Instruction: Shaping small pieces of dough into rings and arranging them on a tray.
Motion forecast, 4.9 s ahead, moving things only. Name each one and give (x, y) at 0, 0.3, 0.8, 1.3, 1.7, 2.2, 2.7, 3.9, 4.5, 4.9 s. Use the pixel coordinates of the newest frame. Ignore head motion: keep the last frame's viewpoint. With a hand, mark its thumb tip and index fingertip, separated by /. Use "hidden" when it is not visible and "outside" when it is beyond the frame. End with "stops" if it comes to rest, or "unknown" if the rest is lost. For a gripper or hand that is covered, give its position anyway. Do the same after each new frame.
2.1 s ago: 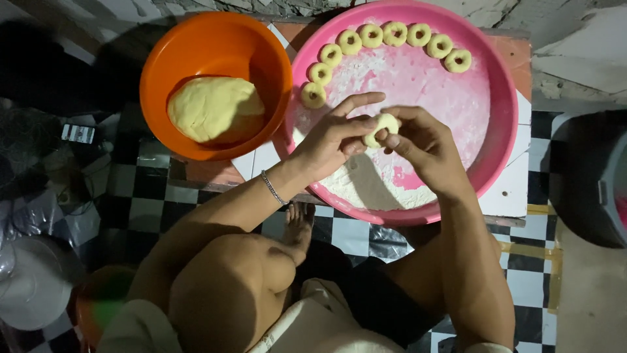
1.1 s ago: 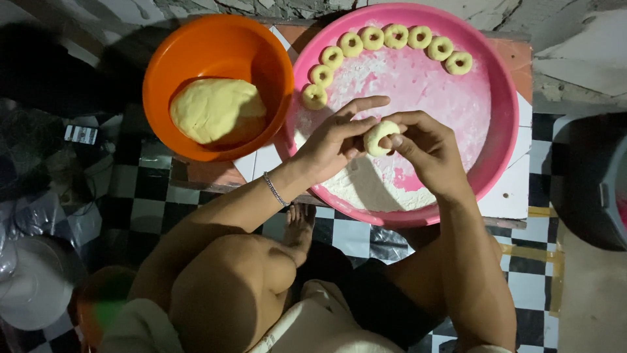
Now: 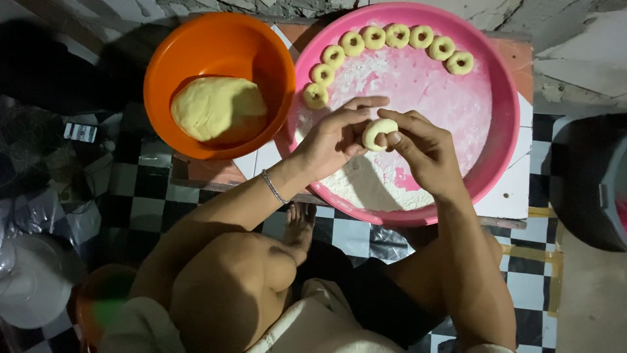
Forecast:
left hand: (371, 115)/(383, 106) (375, 119)/(388, 108) (376, 123)/(388, 105) (378, 119)/(388, 109) (376, 116)/(388, 111) (377, 117)/(387, 110) (378, 116)/(383, 109) (388, 143)/(388, 105) (385, 131)/(383, 101) (385, 135)/(385, 106)
right hand: (391, 136)/(383, 114) (390, 135)/(383, 120) (391, 136)/(381, 117) (391, 137)/(387, 122) (388, 134)/(385, 116) (389, 137)/(384, 114) (390, 136)/(383, 124) (390, 134)/(387, 116) (379, 139)/(384, 115) (378, 134)/(384, 117)

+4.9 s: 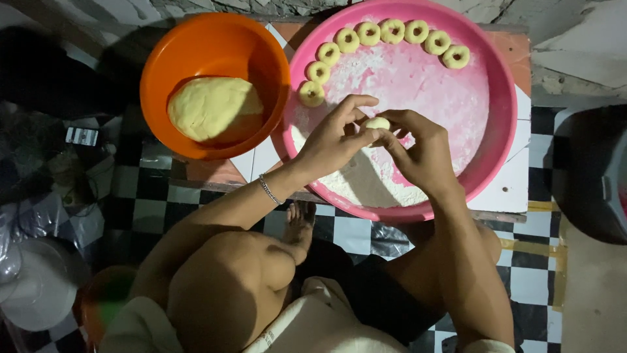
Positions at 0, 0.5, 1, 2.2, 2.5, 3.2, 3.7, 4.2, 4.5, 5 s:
pale yellow dough ring: (375, 128) (376, 137) (376, 138) (380, 136) (378, 135) (377, 136) (379, 139) stops
left hand: (379, 132)/(379, 103) (375, 134)/(380, 100) (374, 136)/(380, 102) (373, 123)/(384, 103) stops
right hand: (372, 131)/(378, 114) (376, 135)/(373, 119) (379, 138)/(375, 123) (386, 137)/(383, 115) stops

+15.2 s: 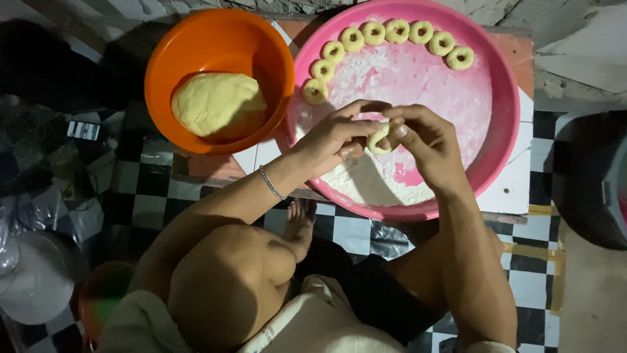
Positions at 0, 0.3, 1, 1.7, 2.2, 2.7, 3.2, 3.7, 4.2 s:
pale yellow dough ring: (380, 139) (382, 135) (379, 134) (378, 138) (377, 140) (379, 142) (378, 142) (377, 131) (379, 124)
left hand: (377, 123)/(389, 105) (377, 116)/(390, 107) (374, 116)/(388, 108) (378, 123)/(392, 109) (376, 121)/(392, 107) (376, 120)/(389, 110) (377, 126)/(392, 107) (376, 116)/(384, 96) (372, 113)/(377, 93)
right hand: (394, 128)/(385, 116) (390, 130)/(383, 112) (386, 132)/(377, 115) (390, 128)/(377, 117) (390, 131)/(380, 123) (387, 135)/(378, 127) (392, 129)/(380, 122) (382, 135)/(383, 109) (381, 134)/(386, 113)

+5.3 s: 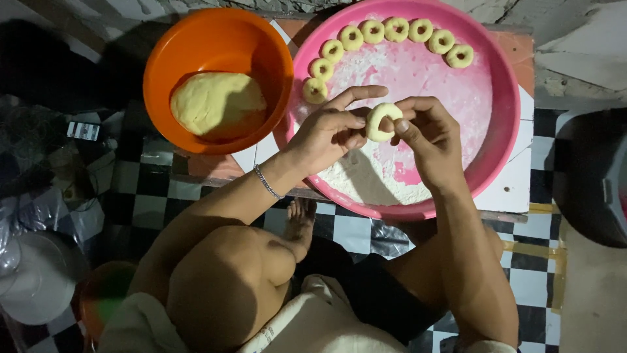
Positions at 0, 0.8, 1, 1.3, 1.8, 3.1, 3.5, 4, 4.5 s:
pale yellow dough ring: (383, 122) (380, 131) (379, 137) stops
left hand: (362, 124)/(383, 90) (364, 125)/(386, 100) (369, 124)/(389, 105) (370, 131)/(391, 108) (369, 137)/(392, 103) (366, 131)/(393, 102) (366, 131)/(392, 100) (369, 128)/(390, 104) (363, 135)/(388, 102)
right hand: (397, 120)/(399, 105) (393, 123)/(385, 108) (392, 126)/(380, 115) (391, 129)/(378, 118) (393, 132)/(381, 111) (394, 133)/(381, 119) (392, 134)/(381, 119) (398, 132)/(385, 114) (394, 130)/(383, 120)

